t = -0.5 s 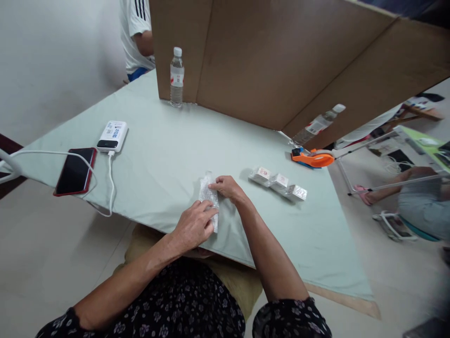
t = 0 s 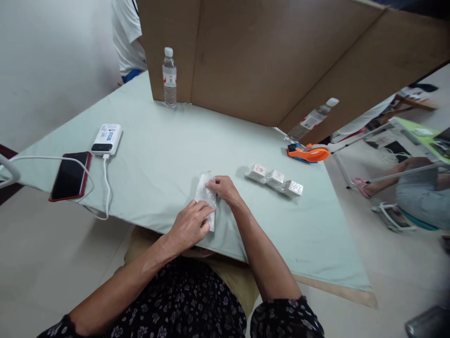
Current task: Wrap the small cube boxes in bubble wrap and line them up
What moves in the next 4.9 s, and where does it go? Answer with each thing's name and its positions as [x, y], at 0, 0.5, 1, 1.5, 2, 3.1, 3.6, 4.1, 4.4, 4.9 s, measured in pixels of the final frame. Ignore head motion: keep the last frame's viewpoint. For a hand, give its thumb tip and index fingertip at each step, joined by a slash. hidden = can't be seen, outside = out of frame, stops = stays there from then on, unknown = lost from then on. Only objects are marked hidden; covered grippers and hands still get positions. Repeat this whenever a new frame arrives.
small white cube box in bubble wrap: [206, 196] [211, 202] [209, 210] [202, 223] [210, 219] [216, 209] [220, 214] [216, 210] [213, 208] [211, 209]
left hand: [203, 219]/[216, 213] [204, 213]/[212, 207] [203, 214]/[206, 207] [195, 225]/[207, 208] [204, 218]/[207, 212] [216, 206]/[217, 197] [220, 216]/[222, 205] [214, 206]/[216, 205] [211, 203]/[212, 203] [207, 201]/[211, 197]
right hand: [208, 184]/[213, 188] [215, 189]/[216, 193] [213, 204]/[211, 205] [210, 224]/[200, 219] [207, 230]/[207, 208] [214, 259]/[206, 255] [226, 199]/[223, 199] [220, 193]/[221, 197] [216, 194]/[215, 198] [213, 204]/[209, 204]

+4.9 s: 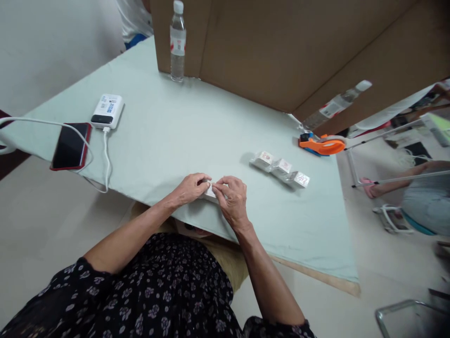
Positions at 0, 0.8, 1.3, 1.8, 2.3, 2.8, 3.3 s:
small white cube box in bubble wrap: [211, 192] [211, 190] [212, 190] [214, 186] [210, 183] stops
left hand: [208, 184]/[212, 181] [209, 184]/[213, 183] [206, 184]/[211, 178] [206, 193]/[215, 170] [206, 192]/[213, 168] [207, 193]/[214, 169] [207, 193]/[210, 169]
right hand: [213, 186]/[209, 186] [212, 196]/[212, 182] [214, 202]/[222, 174] [211, 194]/[218, 169] [211, 192]/[218, 171] [211, 193]/[215, 174] [215, 187]/[216, 174]

